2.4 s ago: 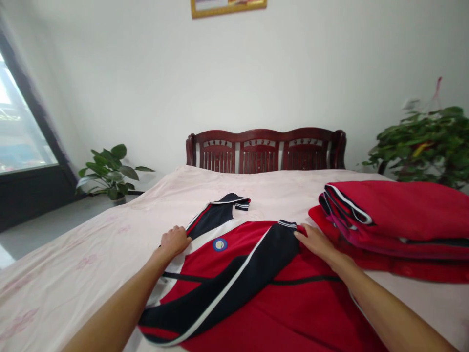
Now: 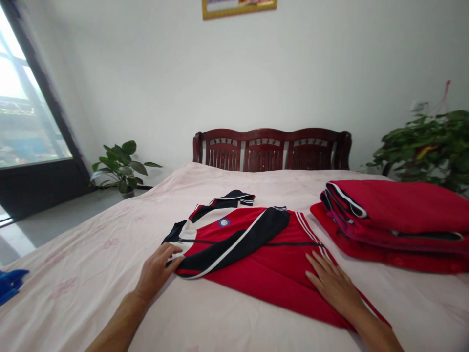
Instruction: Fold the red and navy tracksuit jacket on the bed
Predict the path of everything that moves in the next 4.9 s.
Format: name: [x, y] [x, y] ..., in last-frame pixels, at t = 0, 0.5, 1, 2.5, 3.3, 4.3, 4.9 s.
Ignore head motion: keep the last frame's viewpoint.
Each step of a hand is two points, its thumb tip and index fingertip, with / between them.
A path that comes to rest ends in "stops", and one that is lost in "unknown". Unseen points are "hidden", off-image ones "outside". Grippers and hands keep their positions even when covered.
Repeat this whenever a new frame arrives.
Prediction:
left hand: [182, 257]/[183, 252] [182, 247]/[186, 246] unknown
right hand: [309, 274]/[308, 256] [312, 270]/[307, 263] [347, 316]/[339, 308] [313, 262]/[314, 269] [300, 252]/[297, 251] [297, 250]/[290, 251] [270, 235]/[265, 231]

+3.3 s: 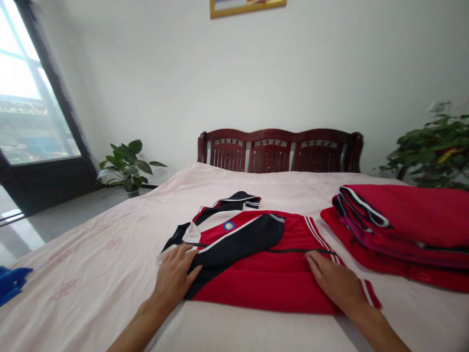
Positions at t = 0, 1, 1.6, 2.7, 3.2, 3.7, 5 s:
left hand: [197, 262]/[198, 252] [269, 310]/[277, 295] [244, 313]/[261, 295] [197, 302]/[210, 294] [182, 264]/[181, 276] [181, 274]/[175, 281] [190, 273]/[186, 277]
right hand: [310, 259]/[307, 257] [308, 258]/[299, 258] [277, 240]/[272, 236] [376, 290]/[371, 276] [325, 283]/[324, 263] [327, 284]/[324, 269] [328, 283]/[325, 269]

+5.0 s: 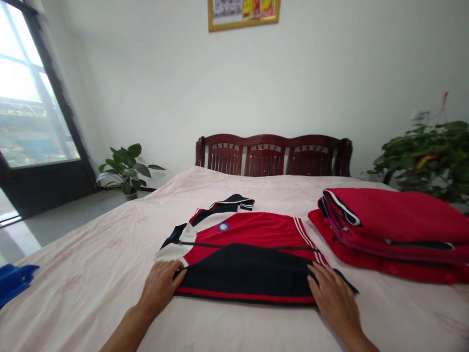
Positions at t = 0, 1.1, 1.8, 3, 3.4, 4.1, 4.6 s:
left hand: [186, 269]/[182, 273] [180, 270]/[178, 277] [223, 216]/[223, 215] [223, 227]/[226, 222] [204, 214]/[199, 210] [213, 223]/[210, 223] unknown
right hand: [310, 277]/[309, 265] [311, 282]/[308, 268] [235, 253]/[231, 241] [255, 241]/[258, 232] [274, 212]/[269, 210] [283, 214]/[280, 212] [281, 217]/[278, 218]

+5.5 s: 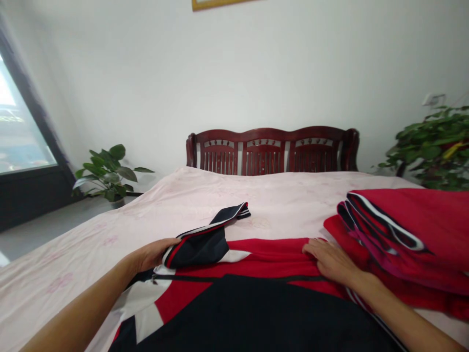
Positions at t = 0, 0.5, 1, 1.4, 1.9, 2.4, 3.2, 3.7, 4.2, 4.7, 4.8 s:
red and navy tracksuit jacket: [240, 286] [241, 288] [234, 287] [230, 287] [239, 296] [244, 296] [244, 297] [245, 299] [249, 302] [243, 306] [242, 308]
left hand: [186, 240]/[188, 246] [191, 243]/[194, 240] [192, 242]/[195, 253] [185, 241]/[186, 251] [192, 242]/[194, 241] [199, 244]/[200, 242] [185, 242]/[179, 250] [176, 233]/[178, 229] [186, 242]/[192, 234] [174, 243]/[180, 236] [174, 246]/[180, 241]
right hand: [324, 254]/[309, 254] [263, 266]/[250, 262] [230, 234]/[220, 218] [238, 213]/[232, 212] [274, 232]/[288, 238] [321, 258]/[314, 254] [300, 241]/[302, 234] [296, 240]/[303, 229] [217, 324]/[211, 288] [223, 301]/[219, 287] [227, 284]/[223, 279]

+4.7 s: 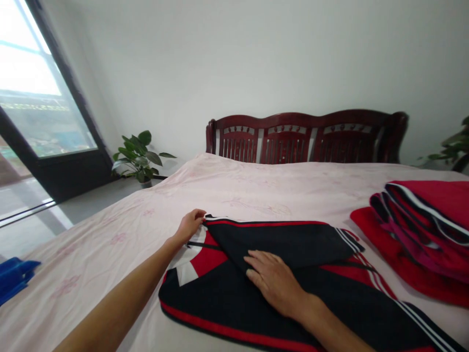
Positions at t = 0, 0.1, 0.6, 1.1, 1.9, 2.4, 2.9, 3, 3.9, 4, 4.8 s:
left hand: [202, 219]/[206, 213] [202, 222]/[206, 218] [202, 224]/[204, 213] [213, 226]/[214, 224] [210, 218]/[204, 224] [209, 218]/[205, 223] [207, 222]/[207, 223] [206, 220]/[206, 218] [235, 245]/[234, 230] [235, 255]/[234, 240] [223, 285]/[221, 263]
right hand: [248, 268]/[243, 258] [251, 255]/[246, 252] [240, 230]/[238, 223] [275, 233]/[268, 223] unknown

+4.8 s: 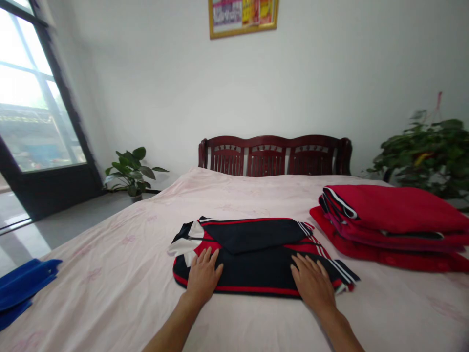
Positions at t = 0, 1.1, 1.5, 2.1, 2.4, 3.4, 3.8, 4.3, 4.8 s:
red and navy tracksuit jacket: [255, 254] [255, 254] [255, 254] [255, 254] [255, 254] [255, 254] [255, 254] [251, 254] [245, 256]
left hand: [220, 263]/[218, 249] [199, 255]/[198, 247] [198, 254]/[197, 246] [196, 254]/[197, 247] [196, 254]/[197, 247] [195, 254]/[196, 247] [181, 252]/[170, 245] [183, 248]/[170, 243] [171, 247]/[160, 237]
right hand: [295, 266]/[293, 257] [296, 265]/[294, 256] [297, 265]/[294, 256] [296, 265]/[294, 257] [296, 266]/[294, 257] [296, 265]/[294, 257] [308, 265]/[303, 254] [339, 264]/[355, 263] [330, 266]/[346, 259]

